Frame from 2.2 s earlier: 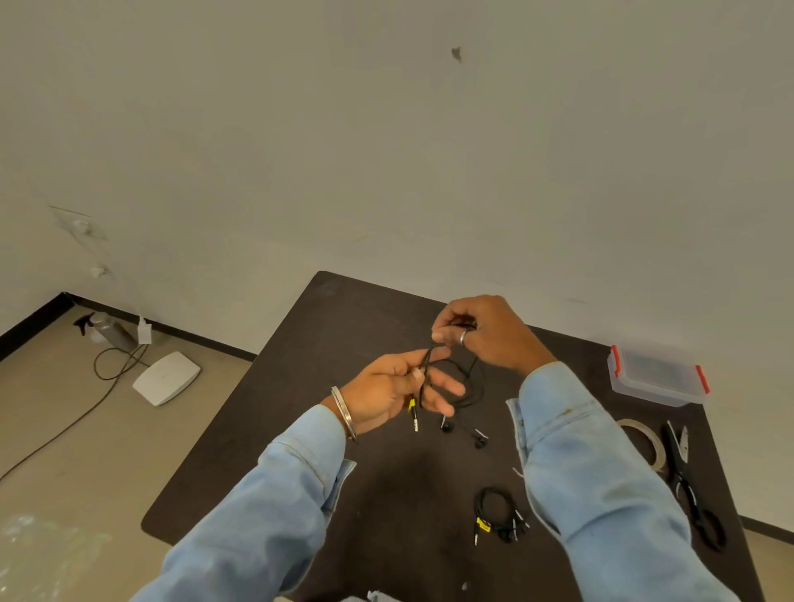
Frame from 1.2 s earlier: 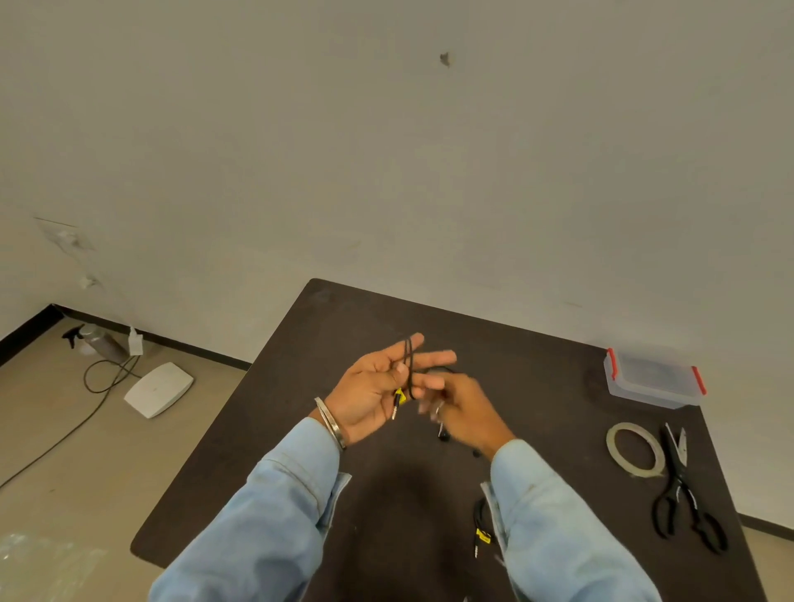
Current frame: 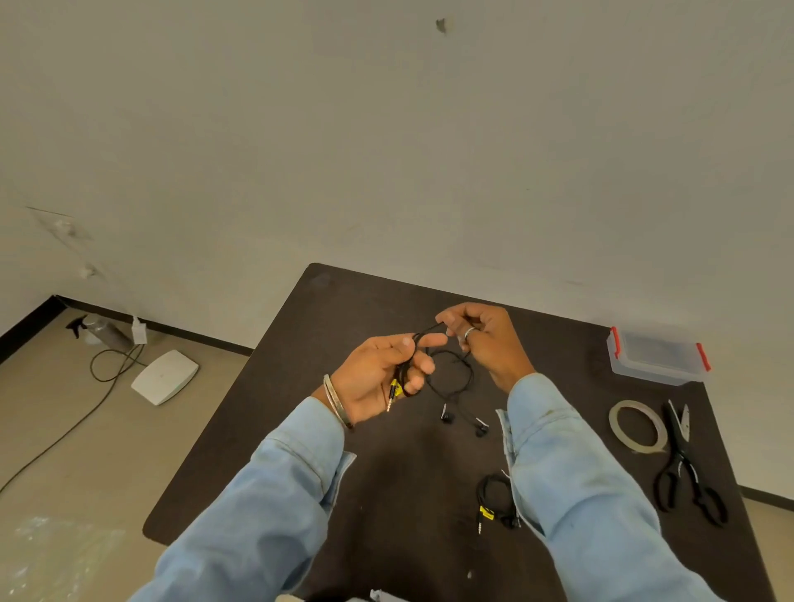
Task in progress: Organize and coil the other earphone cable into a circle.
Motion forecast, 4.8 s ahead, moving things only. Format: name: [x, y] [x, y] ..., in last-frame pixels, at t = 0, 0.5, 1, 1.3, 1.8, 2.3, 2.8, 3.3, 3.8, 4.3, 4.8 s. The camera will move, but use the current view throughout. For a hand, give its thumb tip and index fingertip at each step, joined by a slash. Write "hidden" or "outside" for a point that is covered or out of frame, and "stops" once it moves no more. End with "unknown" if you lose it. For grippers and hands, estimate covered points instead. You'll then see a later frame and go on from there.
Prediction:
black earphones with yellow tag: [424, 366] [385, 362] [403, 360] [423, 343] [375, 344] [414, 363] [414, 366] [380, 342] [398, 373] [417, 367] [378, 365]
left hand: [415, 340]/[443, 341] [384, 326]/[393, 317] [399, 331]/[407, 318] [422, 333]/[454, 334] [375, 311]/[382, 298] [416, 357]/[433, 350] [404, 333]/[432, 350] [372, 310]/[395, 303] [399, 351]/[411, 363] [401, 336]/[437, 353] [366, 325]/[386, 320]
right hand: [448, 313]/[438, 318] [407, 388]/[401, 388] [443, 319]/[438, 336] [444, 304]/[446, 311] [401, 396]/[388, 389] [424, 332]/[426, 324] [430, 323]/[431, 312] [405, 370]/[401, 380] [407, 374]/[405, 375] [430, 342]/[425, 339] [395, 398]/[385, 394]

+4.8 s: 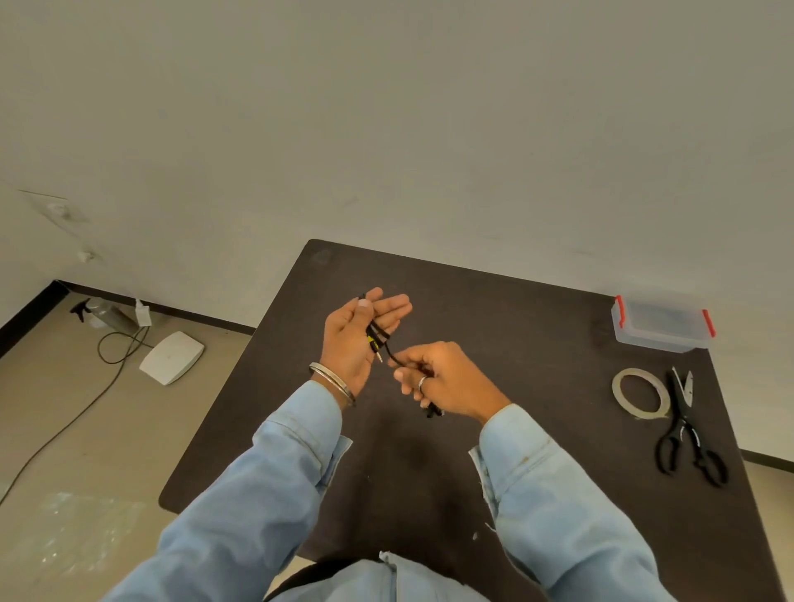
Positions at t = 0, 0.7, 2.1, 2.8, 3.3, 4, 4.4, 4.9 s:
black earphones with yellow tag: [381, 338] [430, 369] [424, 379] [418, 400] [401, 438] [421, 434] [420, 432] [421, 427]
left hand: [367, 298]/[387, 293] [423, 336]/[444, 360] [409, 366]/[416, 358] [411, 380]/[418, 392] [397, 417]/[405, 416] [408, 429]/[404, 418] [410, 425]/[403, 416] [414, 392]/[418, 389]
right hand: [398, 370]/[389, 367] [422, 330]/[417, 323] [425, 374]/[421, 352] [429, 369]/[427, 372] [416, 443]/[419, 427] [450, 442]/[443, 427] [446, 455]/[441, 414] [518, 418]/[515, 396]

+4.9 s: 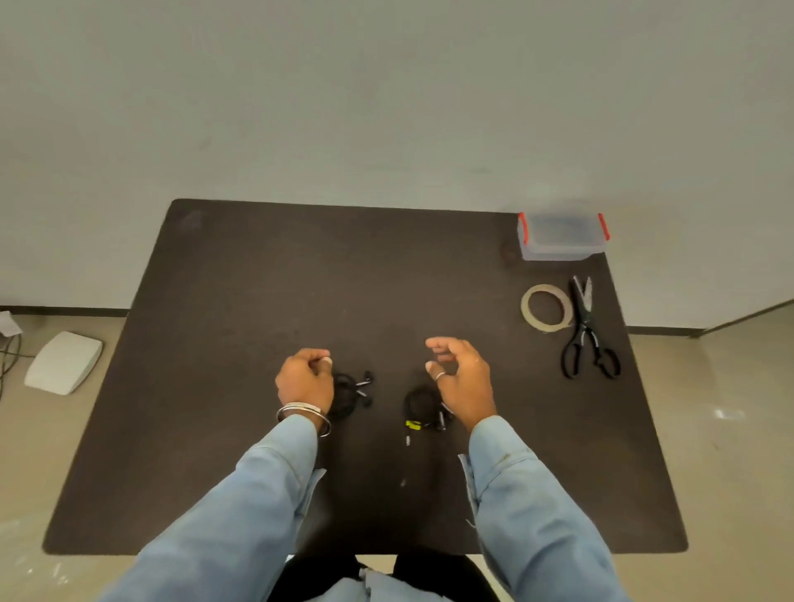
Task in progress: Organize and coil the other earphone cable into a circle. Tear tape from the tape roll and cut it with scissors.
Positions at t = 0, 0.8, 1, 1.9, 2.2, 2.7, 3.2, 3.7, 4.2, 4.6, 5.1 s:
roll of clear tape: [547, 308] [555, 306] [539, 301] [460, 334] [445, 340] [446, 337] [453, 343] [457, 340] [463, 329] [468, 348] [476, 341]
left hand: [323, 359]/[328, 355] [489, 334]/[496, 332] [482, 334]/[491, 330] [441, 334]/[442, 335] [432, 338]/[433, 346] [418, 324]/[426, 345] [435, 347]/[438, 339] [437, 346]/[436, 346] [442, 336]/[441, 345] [448, 347]/[448, 340] [441, 326]/[446, 320]
right hand: [432, 364]/[426, 344] [577, 321]/[566, 308] [562, 318]/[550, 315] [462, 344]/[454, 333] [454, 348]/[444, 336] [454, 345]/[445, 334] [458, 351]/[450, 340] [459, 352]/[451, 339] [465, 344]/[455, 327] [476, 345]/[464, 342] [487, 337]/[473, 330]

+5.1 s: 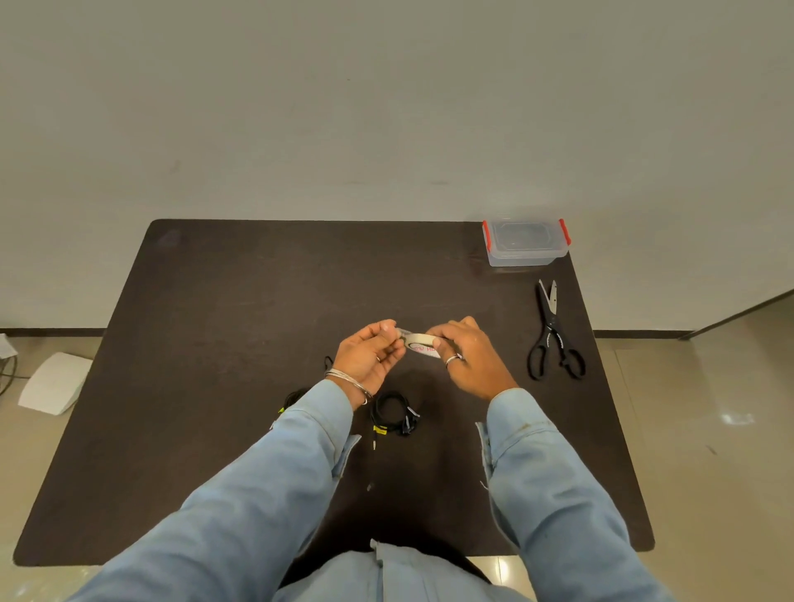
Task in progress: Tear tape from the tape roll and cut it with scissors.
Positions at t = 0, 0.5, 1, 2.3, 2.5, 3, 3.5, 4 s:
roll of clear tape: [424, 344] [454, 336] [470, 343] stops
black-handled scissors: [551, 329] [551, 329] [551, 329] [513, 330] [501, 343] [482, 347] [478, 347] [475, 349]
strip of clear tape: hidden [409, 344] [435, 355] [428, 339] [430, 337] [430, 341] [429, 343] [420, 345]
left hand: [393, 331]/[396, 325] [391, 338]/[397, 343] [415, 353]/[422, 354] [406, 333]/[417, 337] [410, 330]/[419, 335] [411, 334]/[421, 340] [414, 335]/[422, 340] [401, 341]/[414, 344]
right hand: [436, 340]/[424, 334] [476, 345]/[459, 342] [492, 355]/[477, 351] [524, 360]/[538, 356] [510, 383]/[547, 353] [512, 364]/[526, 342] [509, 356]/[517, 340] [503, 362]/[521, 343]

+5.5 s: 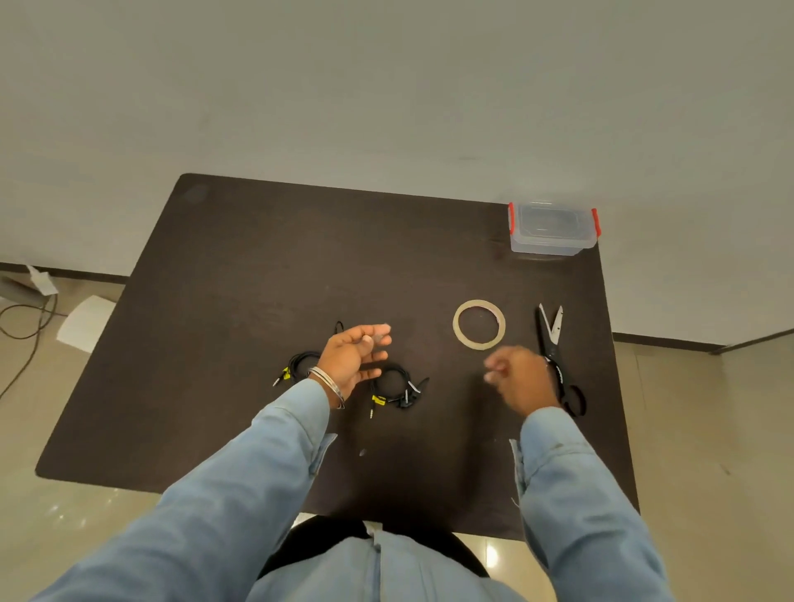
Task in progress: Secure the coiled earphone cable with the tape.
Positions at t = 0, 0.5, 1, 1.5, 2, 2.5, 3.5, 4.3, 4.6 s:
black earphones with yellow tag: [393, 386] [393, 386] [393, 386] [393, 386] [393, 386] [393, 386] [396, 390] [377, 347] [385, 342]
strip of clear tape: [371, 339] [372, 348] [379, 358] [405, 356] [453, 359] [454, 390] [423, 373] [390, 332] [388, 325]
left hand: [370, 340]/[389, 329] [360, 355]/[379, 341] [370, 360]/[386, 334] [395, 364]/[402, 355] [397, 375]/[406, 367] [414, 387]/[405, 387] [372, 375]/[362, 367] [372, 330]/[377, 319] [379, 318]/[387, 308]
right hand: [488, 378]/[487, 371] [380, 335]/[374, 351] [384, 349]/[391, 336] [415, 350]/[424, 343] [457, 353]/[464, 345] [458, 375]/[454, 372] [429, 367]/[424, 359] [404, 336]/[387, 329] [402, 322]/[394, 323]

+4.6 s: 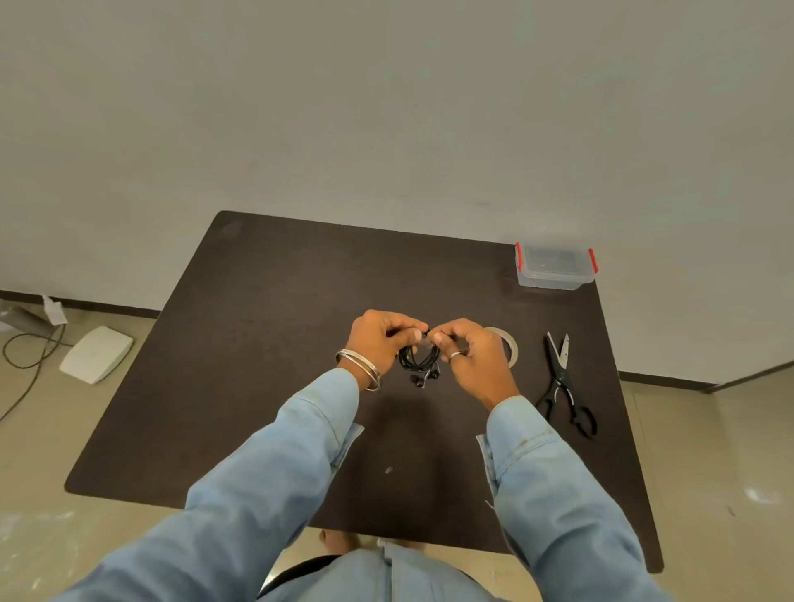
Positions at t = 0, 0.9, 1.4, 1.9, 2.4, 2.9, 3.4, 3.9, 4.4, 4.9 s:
black earphones with yellow tag: [419, 356] [422, 376] [416, 372] [404, 354] [392, 342] [400, 344] [423, 342] [404, 324] [374, 315] [406, 341]
strip of clear tape: [426, 339] [438, 350] [434, 349] [420, 333] [407, 317] [410, 319] [431, 312] [395, 307] [366, 293] hidden
left hand: [417, 332]/[423, 324] [435, 353]/[434, 348] [425, 348]/[425, 349] [412, 332]/[415, 335] [398, 320]/[406, 324] [405, 320]/[413, 326] [423, 333]/[421, 309] [392, 319]/[393, 311] [362, 303]/[363, 296] [403, 322]/[412, 311]
right hand: [438, 336]/[430, 337] [436, 343]/[443, 350] [441, 352]/[440, 341] [447, 338]/[437, 325] [408, 340]/[423, 296] [421, 314]/[425, 301] [446, 301]/[458, 292] [456, 355]/[454, 363] [423, 356]/[416, 355] [425, 333]/[413, 319]

